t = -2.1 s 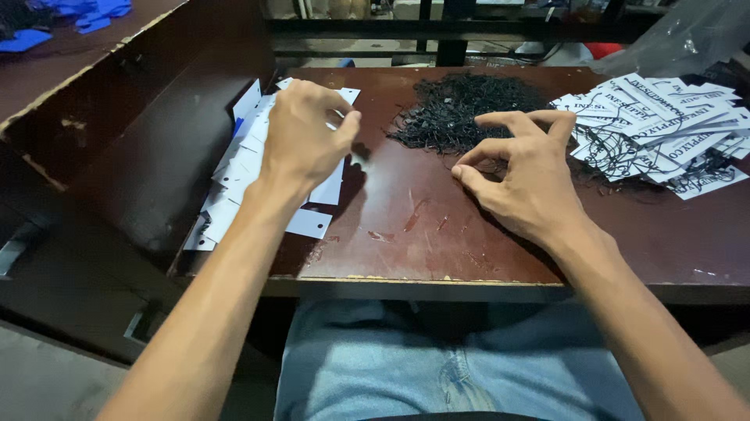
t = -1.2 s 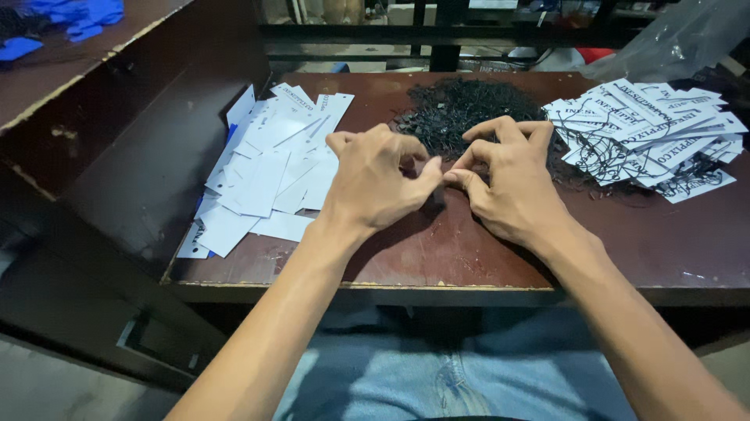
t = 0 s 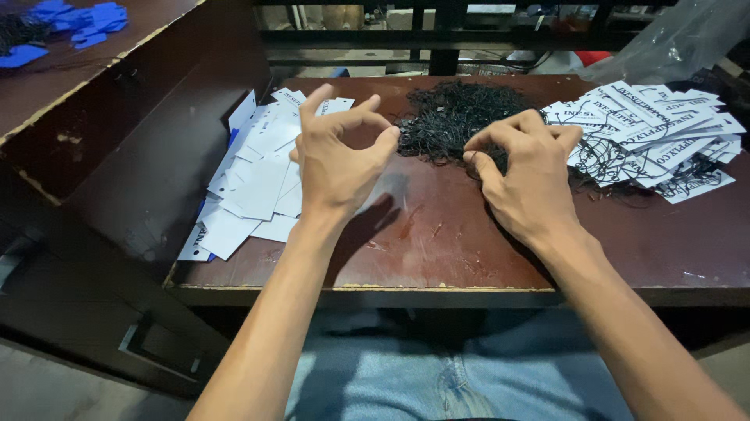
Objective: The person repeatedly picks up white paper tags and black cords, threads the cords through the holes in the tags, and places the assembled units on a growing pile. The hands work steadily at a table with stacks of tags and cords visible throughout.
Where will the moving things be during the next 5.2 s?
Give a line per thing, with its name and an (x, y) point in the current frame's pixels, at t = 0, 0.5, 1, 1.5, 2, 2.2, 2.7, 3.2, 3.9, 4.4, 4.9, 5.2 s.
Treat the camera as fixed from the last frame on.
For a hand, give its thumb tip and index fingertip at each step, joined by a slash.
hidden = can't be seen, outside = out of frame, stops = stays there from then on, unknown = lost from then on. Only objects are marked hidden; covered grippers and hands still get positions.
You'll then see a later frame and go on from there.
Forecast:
thin black cord: (434, 143) (446, 169) (433, 154) (429, 143) hidden hidden hidden hidden (399, 164) (396, 164) (377, 171) (378, 174)
left hand: (393, 136)/(393, 132) (448, 190)/(451, 168) (405, 144)/(410, 138) (380, 143)/(383, 135) (402, 148)/(409, 155) (400, 151)/(410, 159) (396, 144)/(399, 142) (386, 129)/(388, 125) (395, 141)/(404, 121) (402, 134)/(400, 120) (322, 129)/(296, 98) (313, 135)/(300, 115)
right hand: (475, 155)/(471, 149) (450, 168)/(447, 159) (462, 165)/(463, 166) (483, 139)/(479, 139) (434, 156)/(436, 127) (432, 161)/(421, 137) (461, 114)/(462, 118) (463, 134)/(457, 128) (406, 156)/(388, 172) (401, 159)/(402, 162) (418, 160)/(419, 162) (420, 157)/(417, 159)

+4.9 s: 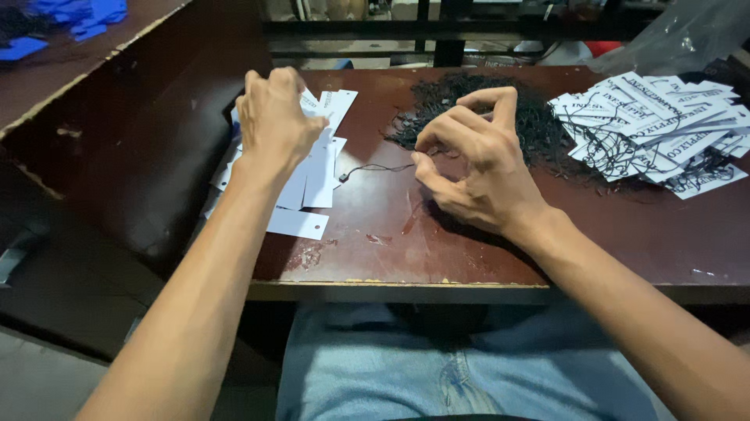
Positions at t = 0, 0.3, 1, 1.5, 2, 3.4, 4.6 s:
white printed paper tag: hidden (296, 107) (383, 132) (391, 156) (403, 161) (407, 175) (376, 140)
thin black cord: (380, 167) (381, 170) (408, 173) (418, 172) (430, 175) (427, 175) (401, 123)
left hand: (325, 123)/(299, 92) (316, 129)/(303, 109) (411, 117)/(406, 123) (407, 126)/(406, 114) (421, 131)/(422, 118) (431, 132)/(426, 141) (362, 109)/(374, 115)
right hand: (422, 156)/(423, 157) (424, 153)/(421, 155) (431, 143)/(431, 150) (436, 136)/(432, 139) (435, 131)/(427, 131) (432, 130)/(437, 148) (436, 141)/(435, 150)

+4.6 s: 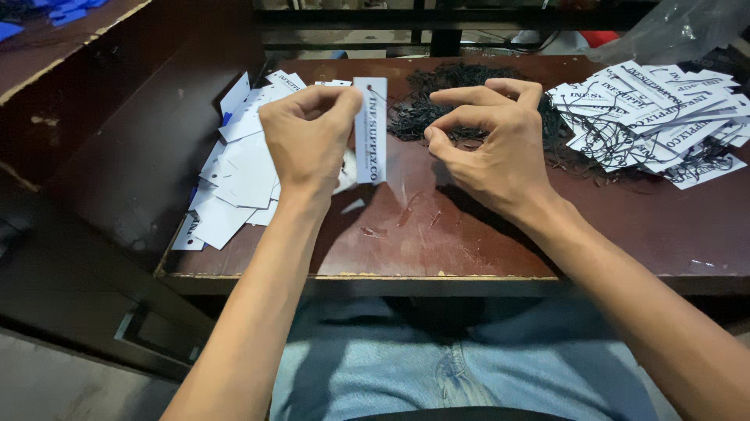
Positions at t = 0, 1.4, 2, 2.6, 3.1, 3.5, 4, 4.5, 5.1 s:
white printed paper tag: (370, 130) (335, 94) (392, 107) (408, 113) (380, 109) (379, 111) (384, 109) (389, 109) (502, 74)
thin black cord: (396, 112) (364, 115) (400, 150) (406, 155) (407, 126) (418, 137) (418, 132) (416, 131) (524, 96)
left hand: (355, 97)/(367, 103) (333, 81)/(325, 103) (395, 99)/(388, 99) (419, 100)/(388, 127) (388, 86)/(357, 85) (384, 93)/(357, 86) (386, 89)/(360, 85) (390, 90)/(360, 80) (355, 112)/(347, 114)
right hand: (432, 130)/(431, 139) (436, 141)/(435, 152) (404, 164)/(430, 91) (408, 149)/(438, 109) (439, 137)/(453, 98) (436, 137)/(426, 139) (423, 136)/(421, 123) (429, 138)/(436, 131) (529, 98)/(540, 95)

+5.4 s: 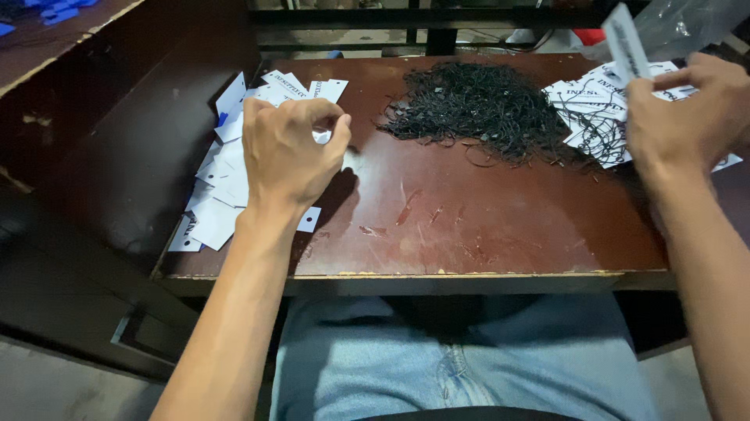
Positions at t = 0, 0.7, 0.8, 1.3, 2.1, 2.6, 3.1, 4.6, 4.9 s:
white printed paper tag: (628, 49) (638, 77) stops
white printed paper tag: hidden hidden hidden hidden (279, 142) (386, 142) (394, 177) stops
thin black cord: hidden hidden hidden hidden (480, 154) (468, 151) (430, 124) (362, 165) (369, 160)
left hand: (347, 115)/(348, 125) (345, 121)/(340, 128) (344, 131)/(339, 139) (320, 111)/(323, 118) (295, 109)/(255, 26) (394, 130)/(371, 55) (391, 130)/(400, 129) (344, 112)/(350, 108) (329, 117)/(334, 116)
right hand: (647, 86)/(648, 83) (662, 94)/(654, 92) (658, 82)/(658, 81) (563, 70)/(554, 79) (513, 135)/(491, 133) (470, 144)/(472, 150) (466, 118)/(470, 124) (498, 127)/(497, 112) (518, 118)/(513, 108)

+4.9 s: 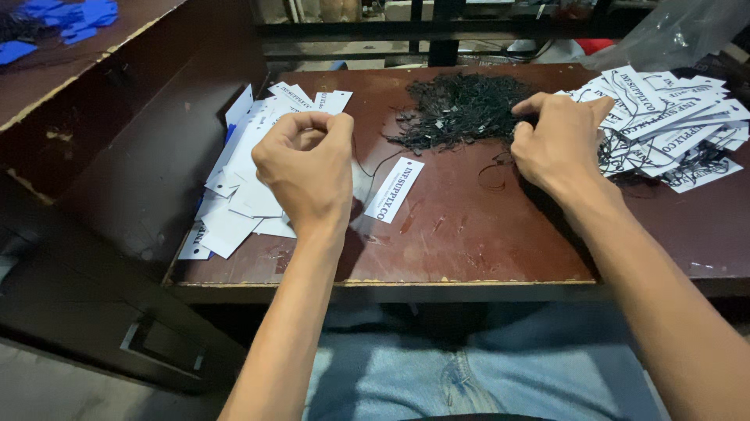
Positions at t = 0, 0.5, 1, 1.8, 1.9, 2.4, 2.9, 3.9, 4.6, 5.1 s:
white printed paper tag: (394, 189) (394, 189) (394, 189) (394, 189) (394, 189) (399, 181) (396, 177) (391, 173) (407, 144) (425, 149)
thin black cord: (373, 171) (410, 161) (397, 154) (421, 172) (421, 172) (462, 163) (484, 172) (461, 175) (454, 170) (464, 170)
left hand: (334, 129)/(339, 128) (414, 140)/(424, 125) (404, 120)/(406, 112) (425, 137)/(424, 134) (426, 138)/(424, 128) (417, 181)/(375, 126) (412, 184)/(379, 169) (400, 180)/(378, 171) (422, 157)/(405, 140) (435, 156)/(430, 142)
right hand: (519, 128)/(514, 118) (414, 130)/(413, 137) (472, 133)/(458, 119) (419, 140)/(414, 141) (424, 141)/(418, 145) (484, 124)/(482, 138) (535, 78)/(533, 90) (470, 136)/(464, 137) (459, 127)/(451, 129) (456, 138)/(442, 134)

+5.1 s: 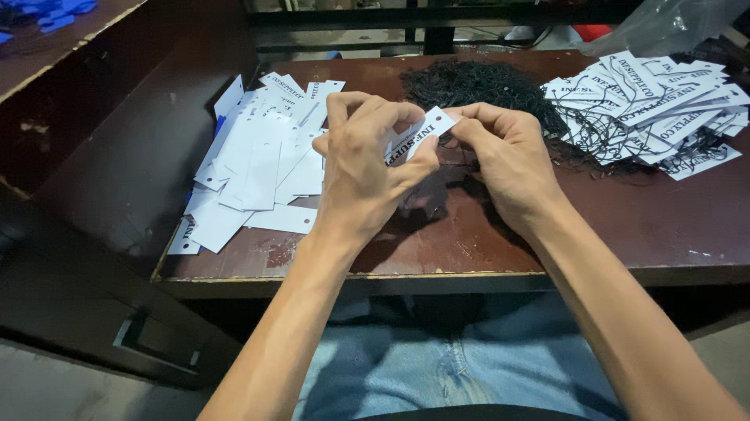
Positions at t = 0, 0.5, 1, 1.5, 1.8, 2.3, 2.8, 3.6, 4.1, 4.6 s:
white printed paper tag: (416, 138) (419, 141) (419, 144) (409, 145) (409, 146) (387, 141) (366, 111) (331, 91) (347, 85) (391, 96)
thin black cord: (458, 160) (466, 157) (461, 160) (449, 147) (441, 156) (422, 120) (399, 115) (380, 142) (379, 147) (398, 158)
left hand: (428, 146)/(423, 132) (437, 149)/(429, 134) (442, 154)/(437, 134) (421, 132)/(409, 143) (432, 128)/(416, 147) (389, 115)/(398, 112) (359, 77)/(363, 88) (313, 57)/(322, 68) (331, 50)/(329, 87) (380, 52)/(392, 73)
right hand: (449, 127)/(435, 124) (458, 118)/(442, 126) (442, 123)/(443, 131) (433, 128)/(433, 133) (438, 127)/(436, 128) (438, 128)/(437, 122) (429, 139)/(432, 139) (418, 184)/(419, 186) (412, 170)/(414, 181) (425, 121)/(421, 142)

